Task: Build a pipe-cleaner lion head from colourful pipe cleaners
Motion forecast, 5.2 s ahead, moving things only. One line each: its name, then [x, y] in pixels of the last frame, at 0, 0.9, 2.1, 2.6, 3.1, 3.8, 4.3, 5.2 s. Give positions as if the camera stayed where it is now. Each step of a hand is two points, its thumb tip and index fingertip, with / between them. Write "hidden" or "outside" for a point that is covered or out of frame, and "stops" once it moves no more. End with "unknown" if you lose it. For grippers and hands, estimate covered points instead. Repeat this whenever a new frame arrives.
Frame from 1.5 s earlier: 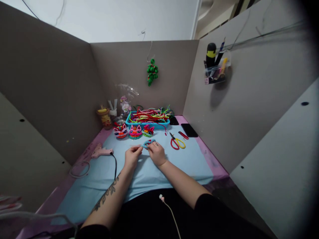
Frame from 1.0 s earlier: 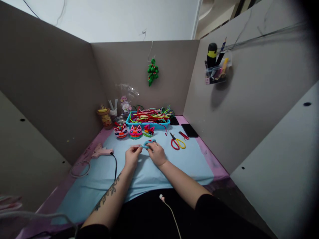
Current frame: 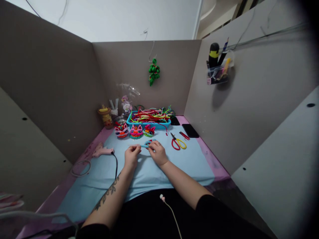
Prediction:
light blue pipe cleaner: [144, 146] [143, 145] [144, 145] [143, 145] [138, 144] [128, 143] [144, 145] [152, 147]
thin winding rod: [143, 146] [142, 145] [142, 145] [142, 144] [142, 145] [163, 130] [167, 141] hidden
left hand: [140, 146]/[139, 146] [141, 145]/[140, 144] [141, 146]/[140, 145] [143, 146]/[141, 142] [140, 144]/[138, 144] [130, 141]/[129, 142] [145, 148]/[144, 144] [149, 151]/[148, 147]
right hand: [149, 147]/[147, 148] [149, 147]/[147, 147] [148, 147]/[147, 147] [148, 147]/[147, 147] [147, 149]/[145, 148] [170, 139]/[168, 138] [173, 145]/[171, 144] [156, 151]/[154, 146]

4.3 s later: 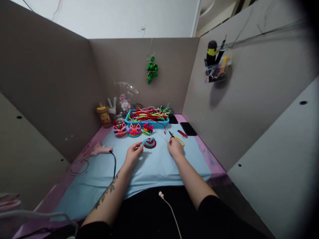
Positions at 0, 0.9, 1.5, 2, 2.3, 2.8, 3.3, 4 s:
light blue pipe cleaner: [142, 143] [150, 145] stops
left hand: [144, 146]/[143, 142] [147, 149]/[147, 146] stops
right hand: [171, 144]/[169, 143] [154, 149]/[153, 145] [152, 149]/[153, 144] [162, 140]/[162, 142] [169, 139]/[168, 139] [154, 150]/[152, 143] [153, 150]/[152, 146] [155, 147]/[154, 146]

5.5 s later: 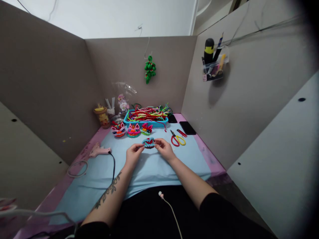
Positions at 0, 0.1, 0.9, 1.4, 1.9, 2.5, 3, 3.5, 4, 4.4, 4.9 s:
left hand: [144, 147]/[143, 146] [145, 148]/[144, 146] [147, 148]/[146, 147] [146, 148]/[146, 146] [148, 150]/[147, 145] [146, 149]/[147, 146] [145, 148]/[146, 146] [142, 147]/[137, 140] [143, 148]/[144, 136] [145, 148]/[146, 138] [144, 147]/[146, 140]
right hand: [155, 145]/[155, 141] [154, 146]/[153, 144] [151, 149]/[151, 147] [155, 147]/[154, 147] [155, 146]/[154, 144] [155, 146]/[153, 146] [156, 146]/[155, 145] [155, 147]/[153, 147] [153, 147]/[151, 148] [155, 147]/[152, 147] [156, 145]/[154, 145]

